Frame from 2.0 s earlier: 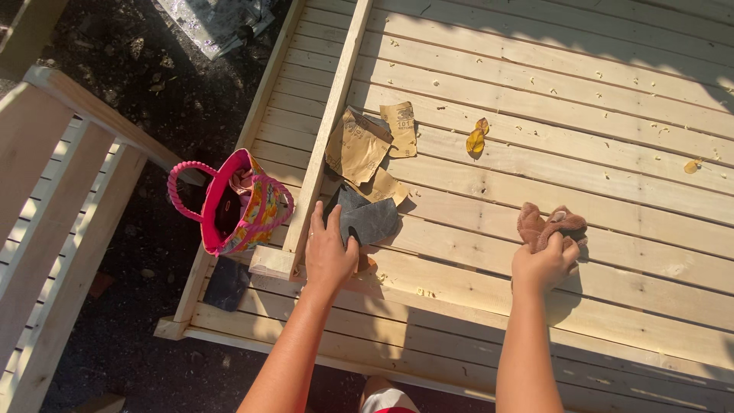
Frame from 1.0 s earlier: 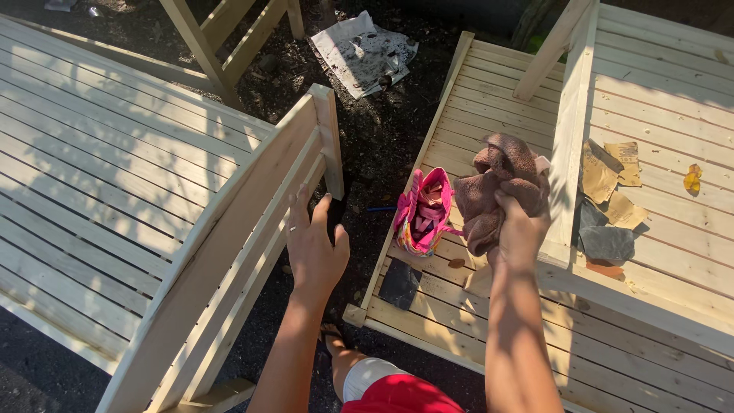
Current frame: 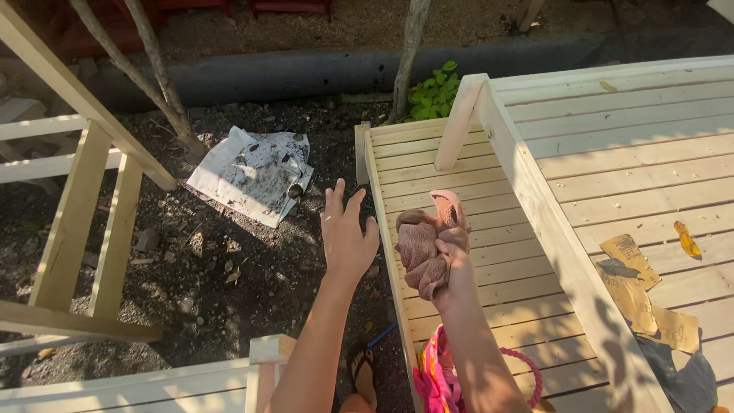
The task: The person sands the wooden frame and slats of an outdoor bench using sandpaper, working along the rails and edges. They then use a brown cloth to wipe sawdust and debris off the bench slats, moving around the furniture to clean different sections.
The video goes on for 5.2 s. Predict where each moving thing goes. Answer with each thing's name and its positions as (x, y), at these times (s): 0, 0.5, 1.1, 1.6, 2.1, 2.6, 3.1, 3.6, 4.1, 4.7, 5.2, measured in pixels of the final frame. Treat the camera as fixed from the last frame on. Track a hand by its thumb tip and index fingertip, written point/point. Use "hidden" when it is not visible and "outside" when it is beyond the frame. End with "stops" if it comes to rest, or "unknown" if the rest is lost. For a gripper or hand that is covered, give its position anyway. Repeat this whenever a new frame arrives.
brown cloth: (429, 244) (397, 105) (418, 14) (471, 35) (503, 32) (576, 115) (567, 131) (576, 135) (553, 165) outside outside
left hand: (367, 222)/(359, 194) (303, 120)/(298, 105) (320, 17)/(319, 5) (388, 1)/outside (462, 24)/(478, 20) (534, 84)/(551, 87) (573, 111)/(596, 114) (569, 106)/(601, 108) (636, 48)/(659, 48) outside outside
right hand: (442, 242)/(438, 226) (404, 98)/(400, 90) (420, 12)/outside (468, 31)/(486, 31) (511, 24)/(533, 27) (563, 113)/(575, 122) (551, 124)/(561, 134) (570, 125)/(576, 140) (549, 156)/(554, 174) outside outside

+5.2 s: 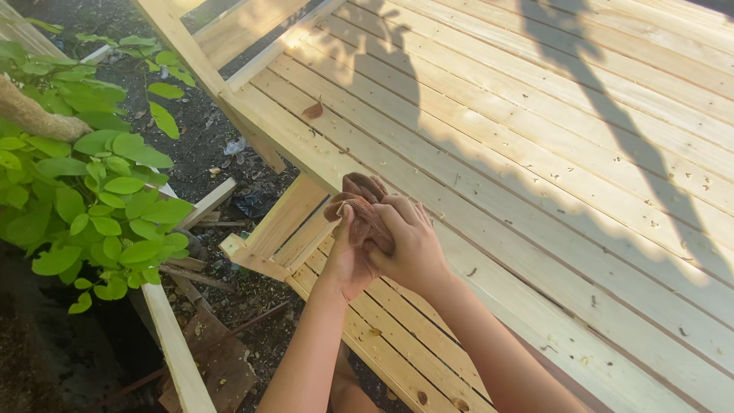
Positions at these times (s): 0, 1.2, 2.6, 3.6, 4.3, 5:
brown cloth: (362, 210) (307, 75) (295, 115) (374, 140) (294, 46) (308, 29)
left hand: (341, 205)/(380, 197) (285, 90)/(285, 63) (316, 140)/(311, 114) (343, 99)/(328, 89) (301, 69)/(290, 30) (312, 50)/(309, 24)
right hand: (372, 246)/(373, 203) (325, 169)/(332, 156) (354, 162)/(359, 152) (386, 133)/(402, 123) (329, 150)/(337, 138) (336, 153)/(339, 148)

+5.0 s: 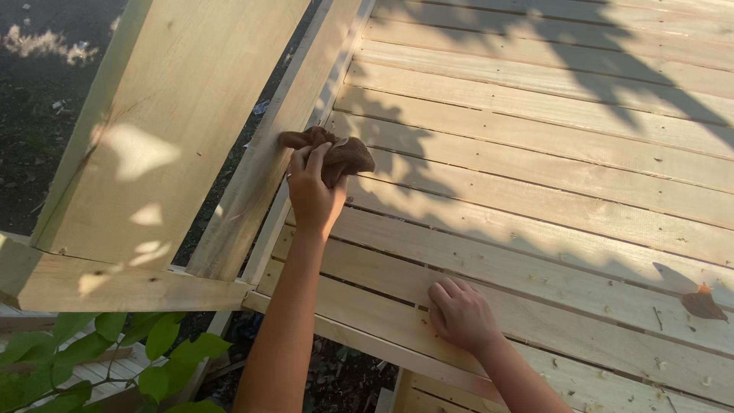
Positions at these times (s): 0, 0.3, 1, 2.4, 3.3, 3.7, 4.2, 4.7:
brown cloth: (335, 155) (372, 176) (386, 198) (448, 171) (483, 154) (405, 175) (394, 149) (394, 141)
left hand: (348, 180)/(336, 149) (366, 185)/(366, 157) (364, 202)/(364, 173) (429, 165)/(437, 127) (454, 136)/(455, 120) (386, 163)/(382, 147) (378, 143)/(373, 131) (409, 135)/(407, 125)
right hand: (435, 305)/(437, 298) (434, 302)/(437, 296) (433, 301)/(437, 295) (417, 257)/(415, 230) stops

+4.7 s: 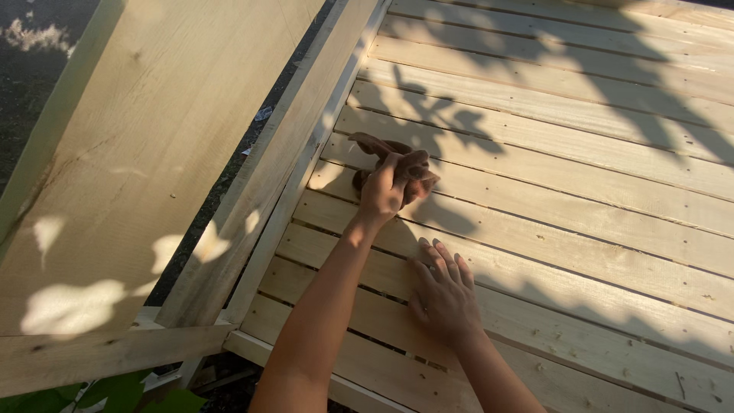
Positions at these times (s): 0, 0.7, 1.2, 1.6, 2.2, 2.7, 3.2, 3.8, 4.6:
brown cloth: (397, 170) (378, 181) (653, 308) (385, 271) (379, 328) (602, 352) outside outside outside
left hand: (414, 165)/(411, 153) (400, 210)/(401, 189) (603, 293)/(606, 272) (356, 309)/(342, 286) (354, 339)/(355, 296) (370, 327)/(367, 296) (518, 399)/(517, 372) (527, 385)/(510, 350) (517, 378)/(495, 344)
right hand: (418, 294)/(416, 260) (422, 284)/(425, 259) (642, 310)/(649, 272) (387, 287)/(391, 247) (396, 358)/(389, 316) (591, 384)/(595, 345) outside outside outside

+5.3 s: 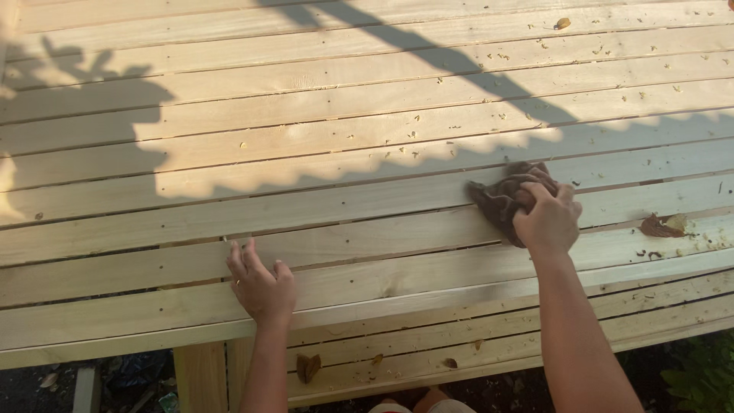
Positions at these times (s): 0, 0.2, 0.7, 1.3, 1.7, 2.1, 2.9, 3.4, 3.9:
brown cloth: (513, 200) (660, 216) (197, 233) (601, 167) (376, 198) (421, 94) (563, 85) (362, 128) (520, 163)
left hand: (276, 263)/(245, 239) (241, 235)/(190, 237) (287, 295)/(269, 271) (269, 201)/(242, 183) (247, 193)/(225, 177) (249, 197)/(209, 182) (258, 196)/(215, 186) (254, 194)/(212, 183) (244, 189)/(206, 172)
right hand: (520, 215)/(523, 191) (637, 218)/(650, 198) (232, 250)/(202, 229) (601, 170)/(612, 151) (410, 200)/(399, 175) (418, 133)/(414, 98) (517, 92)/(530, 55) (393, 148)/(388, 119) (505, 198)/(513, 166)

